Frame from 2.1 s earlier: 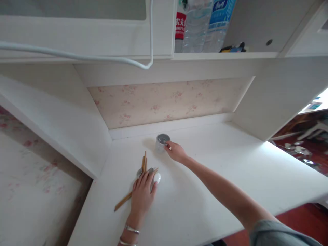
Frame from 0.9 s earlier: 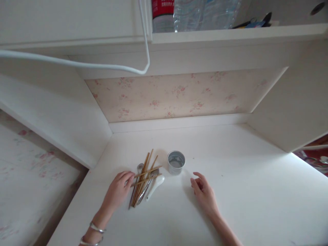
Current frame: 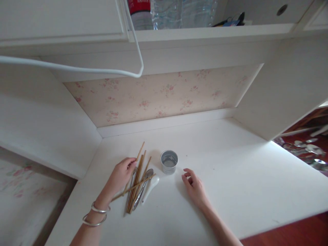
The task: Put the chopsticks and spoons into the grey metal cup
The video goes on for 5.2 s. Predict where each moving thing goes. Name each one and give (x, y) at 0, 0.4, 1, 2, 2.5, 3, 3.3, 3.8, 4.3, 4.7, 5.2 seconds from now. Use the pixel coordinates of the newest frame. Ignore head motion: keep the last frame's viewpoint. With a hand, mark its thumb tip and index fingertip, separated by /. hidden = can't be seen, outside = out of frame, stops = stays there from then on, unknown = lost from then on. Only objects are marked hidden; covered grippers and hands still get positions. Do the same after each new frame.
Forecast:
grey metal cup: (169, 162) (169, 162) (167, 163) (166, 164) (161, 164) stops
wooden chopstick: (136, 161) (151, 141) (163, 144) (165, 149) stops
wooden chopstick: (134, 187) (134, 187) (134, 187) (134, 187) (134, 187) (109, 194) (105, 197) (168, 143) (162, 149) stops
left hand: (136, 163)/(138, 162) (152, 141)/(153, 138) (163, 142)/(165, 140) (161, 189)/(163, 191) (163, 200)/(168, 203) unknown
right hand: (184, 176)/(183, 172) (168, 173)/(174, 160) (166, 174)/(172, 161) (167, 176)/(177, 160) (141, 186)/(140, 182) (132, 185)/(135, 188) (137, 166)/(135, 165) (171, 140)/(172, 136) (166, 146)/(165, 147) (166, 147)/(165, 149) (169, 151)/(170, 145)

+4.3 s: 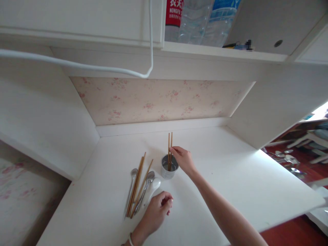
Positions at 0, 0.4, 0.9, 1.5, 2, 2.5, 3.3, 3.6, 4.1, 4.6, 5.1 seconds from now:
wooden chopstick: (143, 183) (143, 183) (143, 183) (143, 183) (146, 172) (155, 143) (169, 150) (170, 151) stops
left hand: (172, 200)/(173, 203) (171, 200)/(173, 203) (172, 201)/(173, 203) (144, 183)/(146, 184) (142, 176)/(145, 175) (153, 146)/(153, 144) (168, 153)/(168, 154) (169, 154)/(169, 155) (176, 175)/(164, 158) (173, 176)/(165, 162) (175, 178)/(166, 163)
right hand: (172, 148)/(169, 150) (171, 149)/(169, 151) (174, 154)/(174, 148) (170, 176)/(178, 156) (168, 179)/(171, 164) (168, 179)/(170, 163) (168, 179)/(171, 163) (168, 179)/(171, 163) (170, 179)/(170, 165) (171, 180)/(170, 168) (178, 187)/(174, 168)

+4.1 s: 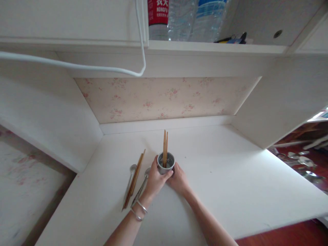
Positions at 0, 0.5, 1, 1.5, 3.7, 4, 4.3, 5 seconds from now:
wooden chopstick: (136, 178) (136, 178) (136, 178) (135, 177) (172, 154) stops
left hand: (171, 171)/(161, 155) (169, 172)/(162, 159) (170, 174)/(162, 159) (171, 175)/(164, 166) (172, 178)/(165, 162) (172, 178)/(165, 162) unknown
right hand: (166, 175)/(167, 161) (168, 176)/(167, 165) (174, 183)/(171, 165) (136, 173)/(136, 176) (173, 152)/(169, 154) (172, 152)/(168, 154) (173, 156)/(171, 151) (164, 176)/(177, 158)

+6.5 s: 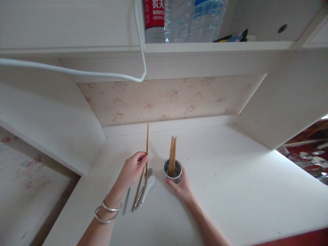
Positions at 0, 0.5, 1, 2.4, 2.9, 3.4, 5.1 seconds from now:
grey metal cup: (173, 171) (172, 171) (173, 171) hidden hidden (165, 172) (167, 171)
wooden chopstick: (147, 153) (169, 148) (171, 156) (149, 159) (149, 159) (149, 159) hidden
wooden chopstick: (139, 187) (139, 187) (139, 187) hidden (138, 177) (166, 151) (170, 156)
left hand: (147, 157)/(148, 158) (168, 153)/(169, 153) (167, 158)/(169, 158) unknown

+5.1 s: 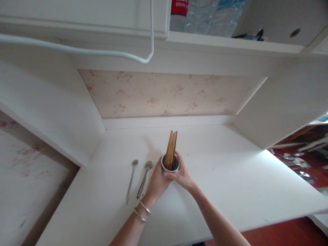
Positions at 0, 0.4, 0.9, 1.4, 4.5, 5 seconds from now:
long thin metal spoon: (131, 180) (131, 180) (130, 170) (164, 148) hidden (166, 153)
large metal spoon: (144, 178) (144, 178) (144, 178) (144, 178) (154, 165) (177, 157)
right hand: (166, 174)/(174, 152) (164, 174)/(171, 156) (165, 174)/(171, 156) (164, 174)/(171, 156) (156, 164)/(166, 162) (176, 158)/(182, 158)

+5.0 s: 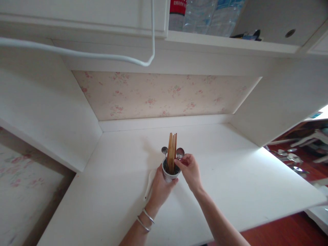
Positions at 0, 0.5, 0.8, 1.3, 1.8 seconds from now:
white ceramic spoon: (150, 182) (150, 182) (149, 179) (147, 173) (166, 162)
right hand: (176, 159)/(183, 159) (174, 168)/(180, 158) (169, 179)/(177, 158) (167, 178)/(175, 161) (161, 180)/(171, 162)

